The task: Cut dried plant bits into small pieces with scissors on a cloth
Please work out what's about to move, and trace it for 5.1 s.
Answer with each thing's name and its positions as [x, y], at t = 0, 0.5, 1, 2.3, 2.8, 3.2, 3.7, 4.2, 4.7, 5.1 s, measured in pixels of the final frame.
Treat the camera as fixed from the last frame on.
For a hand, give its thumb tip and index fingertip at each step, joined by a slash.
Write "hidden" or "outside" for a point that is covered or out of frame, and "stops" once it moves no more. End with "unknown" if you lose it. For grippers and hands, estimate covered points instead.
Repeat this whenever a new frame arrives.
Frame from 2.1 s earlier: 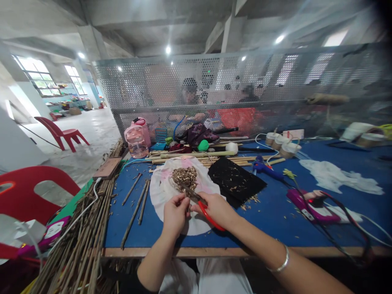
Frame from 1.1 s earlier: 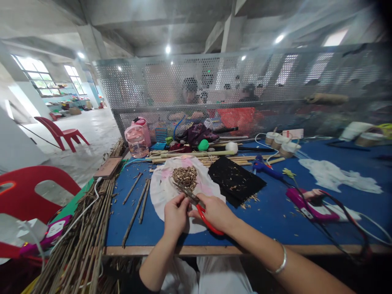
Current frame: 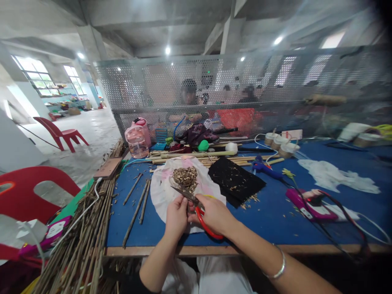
scissors with red and yellow handles: [198, 207] [206, 229] [253, 215] [259, 216] [259, 216] [259, 216] [259, 216] [261, 213] [273, 211] [281, 209]
heap of dried brown plant bits: hidden hidden hidden [249, 173] [215, 163] [184, 182] [193, 186] stops
short brown stick: hidden [182, 212] [162, 199] [158, 209] hidden hidden hidden hidden hidden hidden
left hand: [191, 196]/[192, 202] [183, 202]/[185, 203] [163, 201]/[163, 197] [248, 191]/[246, 156] [211, 173]/[217, 152] [187, 175]/[183, 166] [186, 169]/[189, 166] unknown
right hand: [188, 216]/[194, 205] [200, 230]/[205, 215] [256, 215]/[259, 201] unknown

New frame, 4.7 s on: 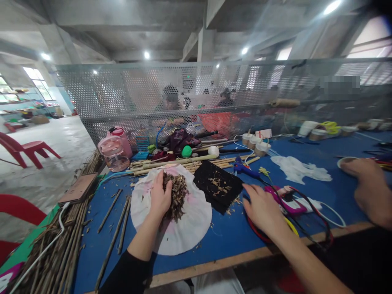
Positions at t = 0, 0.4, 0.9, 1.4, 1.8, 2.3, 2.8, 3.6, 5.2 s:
scissors with red and yellow handles: [252, 219] [259, 210] stops
heap of dried brown plant bits: [177, 194] [175, 197] [167, 197] [162, 203] [166, 199] [169, 196] stops
short brown stick: hidden hidden [138, 216] [141, 213] [148, 217] [143, 214] [126, 209] [140, 207] [111, 218]
left hand: [169, 181]/[164, 170] [166, 178]/[159, 168] [139, 227]/[135, 220] [135, 216]/[134, 216] [147, 215]/[141, 215] [140, 223]/[139, 221] [120, 226]/[119, 217] [134, 215]/[135, 216] [147, 177]/[144, 178]
right hand: [241, 197]/[239, 186] [207, 182]/[210, 183] [178, 175]/[180, 178] [153, 190]/[157, 178] [172, 194]/[173, 187] [185, 194]/[185, 193] [184, 196]/[184, 193] [185, 197]/[185, 195] [187, 174]/[187, 177]

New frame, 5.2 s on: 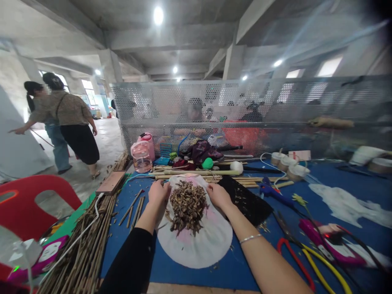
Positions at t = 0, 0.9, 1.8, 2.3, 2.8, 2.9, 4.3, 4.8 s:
scissors with red and yellow handles: [294, 245] [294, 245] [294, 245] [291, 245] [273, 241] [269, 241] [216, 216] [213, 215]
round white cloth with pink stains: [193, 230] [194, 220] [191, 227] [191, 232] stops
left hand: [169, 182]/[165, 182] [177, 174]/[178, 169] [159, 186]/[158, 187] [184, 186]/[180, 176] [195, 208]/[195, 188] [197, 209]/[194, 183] [188, 206]/[190, 203] [198, 191]/[193, 182]
right hand: [208, 187]/[207, 190] [205, 180]/[208, 176] [213, 173]/[216, 166] [295, 250]/[297, 241] unknown

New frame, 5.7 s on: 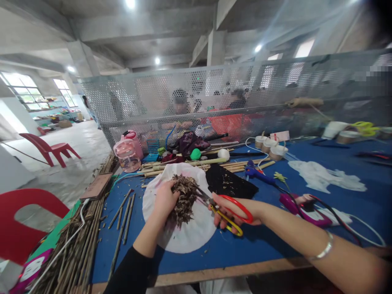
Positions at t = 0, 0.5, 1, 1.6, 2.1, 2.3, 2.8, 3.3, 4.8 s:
scissors with red and yellow handles: [217, 207] [197, 203] [204, 201] [195, 201] [199, 198] [196, 195] [201, 198] hidden [209, 205]
left hand: [177, 192]/[180, 183] [179, 190]/[179, 187] [176, 185]/[171, 176] [175, 180]/[175, 173] [176, 184]/[179, 179] [180, 186]/[182, 183] [175, 183]/[173, 175] [178, 185]/[179, 184] [180, 179]/[176, 178]
right hand: [211, 192]/[218, 221] [186, 189]/[195, 205] [194, 196]/[205, 206] [191, 193]/[191, 203] [191, 196]/[195, 205] [188, 195]/[196, 204] [194, 193]/[198, 204] unknown

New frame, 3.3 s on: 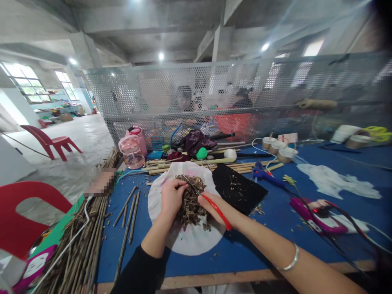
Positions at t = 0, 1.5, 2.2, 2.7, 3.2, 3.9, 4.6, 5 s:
scissors with red and yellow handles: hidden [221, 208] [216, 208] [211, 205] [212, 209] [207, 210] [229, 205] [230, 208]
left hand: [186, 185]/[187, 184] [188, 179]/[182, 177] [181, 187]/[188, 180] [182, 189]/[188, 186] [184, 184]/[184, 180] [182, 190]/[185, 189] [204, 221]/[208, 216] [193, 202]/[191, 188]

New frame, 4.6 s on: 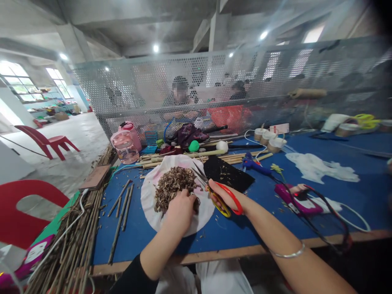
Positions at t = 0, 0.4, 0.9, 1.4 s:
scissors with red and yellow handles: [213, 192] [214, 194] [205, 194] [216, 189]
heap of dried brown plant bits: [175, 188] [184, 188] [180, 189] [178, 190]
left hand: [191, 208]/[196, 204] [181, 191]/[179, 178] [176, 199]/[171, 170] [170, 178]/[171, 170]
right hand: [209, 179]/[206, 192] [210, 184]/[207, 197] [195, 179]/[200, 200] [205, 185]/[214, 196]

